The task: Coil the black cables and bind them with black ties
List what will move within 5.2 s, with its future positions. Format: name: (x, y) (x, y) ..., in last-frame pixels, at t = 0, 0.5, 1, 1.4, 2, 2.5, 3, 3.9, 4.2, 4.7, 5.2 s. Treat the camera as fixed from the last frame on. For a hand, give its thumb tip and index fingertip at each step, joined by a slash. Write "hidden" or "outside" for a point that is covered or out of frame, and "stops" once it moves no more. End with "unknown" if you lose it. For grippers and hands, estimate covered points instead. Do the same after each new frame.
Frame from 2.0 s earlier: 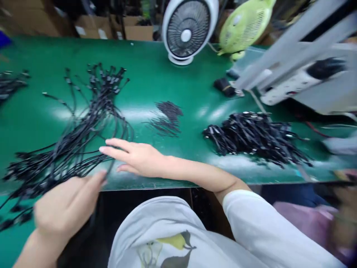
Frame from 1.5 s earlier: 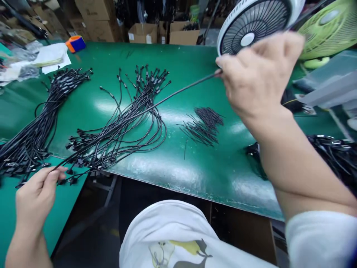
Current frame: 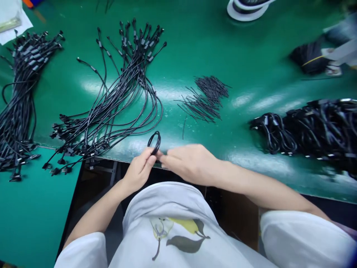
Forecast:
black cable: (155, 144) (158, 147) (165, 158) (163, 163) (165, 161) (163, 161) (136, 134) (142, 130) (142, 129) (149, 129) (165, 158)
left hand: (153, 154)/(159, 154) (154, 154)/(157, 166) (160, 160)/(164, 164) (164, 163)/(168, 168) (168, 162)/(173, 166) (166, 154)/(170, 166) (144, 136)/(147, 142) (142, 131)/(151, 132) (141, 130)/(151, 131) (153, 134)/(157, 138) (166, 154)/(166, 160)
right hand: (165, 166)/(166, 164) (168, 133)/(165, 145) (155, 138)/(160, 139) (154, 138)/(157, 140) (161, 135)/(159, 140) (158, 129)/(160, 132) (152, 157)/(155, 140) (154, 140)/(156, 144) (153, 140)/(158, 143) (162, 144)/(162, 145) (168, 157)/(166, 154)

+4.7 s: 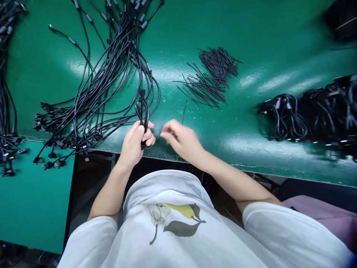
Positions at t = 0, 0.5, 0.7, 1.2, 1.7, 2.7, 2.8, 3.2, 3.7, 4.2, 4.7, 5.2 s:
black cable: (143, 118) (161, 150) (163, 142) (176, 137) (169, 115) (183, 127) (182, 128) (170, 116) (175, 124) (170, 127) (173, 128) (162, 122)
black twist tie: hidden hidden hidden hidden (245, 76) (195, 106) (189, 109) (168, 121) (174, 123) (172, 128) (174, 135) hidden
left hand: (147, 123)/(152, 128) (162, 145)/(163, 152) (165, 143)/(163, 150) (166, 141)/(165, 149) (173, 119)/(172, 121) (185, 138)/(186, 137) (185, 139)/(187, 135) (169, 125)/(172, 120) (169, 133)/(177, 141) (172, 148)/(181, 144) (176, 139)/(179, 131) (171, 126)/(177, 110)
right hand: (158, 135)/(159, 136) (165, 148)/(163, 144) (171, 141)/(172, 146) (189, 129)/(187, 120) (243, 80)/(238, 82) (180, 145)/(181, 141) (180, 144)/(182, 142) (173, 123)/(176, 128) (178, 121)/(178, 124) (173, 123)/(177, 132) (175, 133)/(180, 142) (170, 135)/(165, 123)

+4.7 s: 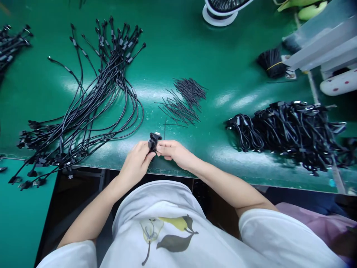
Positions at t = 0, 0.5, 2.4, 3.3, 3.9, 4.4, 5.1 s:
black cable: (153, 143) (143, 138) hidden hidden hidden hidden hidden
black cable: hidden hidden hidden (42, 108) (86, 146) (111, 152) (109, 139)
left hand: (156, 153)/(159, 145) (149, 142)/(155, 128) (110, 127)/(109, 116) (19, 157)/(26, 150) (87, 156)/(101, 147) (82, 160)/(94, 166) (77, 148)/(81, 138)
right hand: (155, 147)/(160, 155) (150, 150)/(147, 139) (232, 113)/(216, 101) (65, 66)/(67, 73) (112, 165)/(120, 162) (138, 129)/(140, 125) (167, 136)/(161, 130)

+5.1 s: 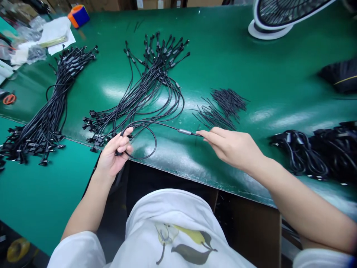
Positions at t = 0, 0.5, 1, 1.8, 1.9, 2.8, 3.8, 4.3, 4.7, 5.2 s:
black cable: (151, 134) (164, 143) (142, 135) (160, 141) (170, 145) (171, 162) (185, 150) (191, 169) (198, 165) (184, 136)
left hand: (124, 137)/(129, 129) (158, 145)/(163, 146) (111, 129)/(121, 122) (158, 144)/(156, 157) (163, 147)/(161, 162) (175, 167)/(177, 175) (186, 159)/(181, 166) (193, 165)/(189, 174) (199, 164)/(194, 171) (188, 140)/(185, 148)
right hand: (207, 140)/(199, 134) (175, 173)/(174, 176) (198, 152)/(190, 152) (172, 133)/(170, 143) (176, 130)/(174, 144) (166, 138)/(164, 140) (191, 158)/(178, 154) (198, 164)/(201, 165) (200, 164)/(200, 161) (261, 100)/(253, 102)

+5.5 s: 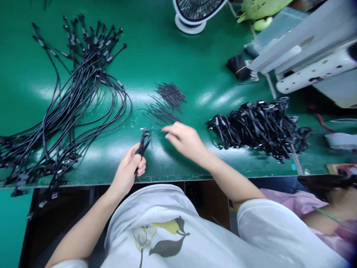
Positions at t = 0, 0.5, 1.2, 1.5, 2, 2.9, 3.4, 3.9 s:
black cable: (143, 147) (140, 153) (138, 166) (128, 153) (137, 147) (132, 152) (123, 152) (132, 149)
black twist tie: (158, 130) (149, 137) (135, 147) (127, 153) (138, 152) (133, 158) (131, 151) hidden
left hand: (144, 153)/(145, 146) (136, 164)/(137, 168) (141, 171)/(144, 167) (126, 154)/(130, 151) (130, 163)/(142, 158) (133, 160)/(134, 158) (130, 153)/(132, 148) (137, 151)/(141, 149)
right hand: (169, 133)/(164, 130) (134, 168)/(134, 163) (140, 173)/(143, 169) (129, 153)/(135, 158) (138, 153)/(140, 159) (134, 157)/(136, 163) (139, 155)/(139, 154) (136, 159)/(137, 140)

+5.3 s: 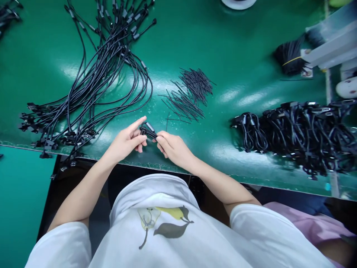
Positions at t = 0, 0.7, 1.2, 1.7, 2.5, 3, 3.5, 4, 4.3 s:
black cable: (150, 133) (152, 134) (153, 138) (157, 140) (196, 123) hidden hidden hidden hidden
black cable: hidden hidden hidden hidden hidden (115, 119) (107, 117) (61, 79) (55, 102)
left hand: (148, 137)/(146, 118) (149, 137)/(147, 122) (152, 146)/(157, 126) (159, 147)/(165, 133) (155, 137)/(160, 109) (108, 127)/(109, 126) (95, 134)/(99, 128) (79, 123)/(71, 103) outside/(3, 161)
right hand: (156, 135)/(156, 143) (155, 137)/(162, 146) (160, 142)/(159, 146) (161, 142)/(161, 144) (207, 133)/(205, 128) (343, 117)/outside (116, 103)/(119, 108) (41, 9)/(70, 33) (123, 52)/(134, 56)

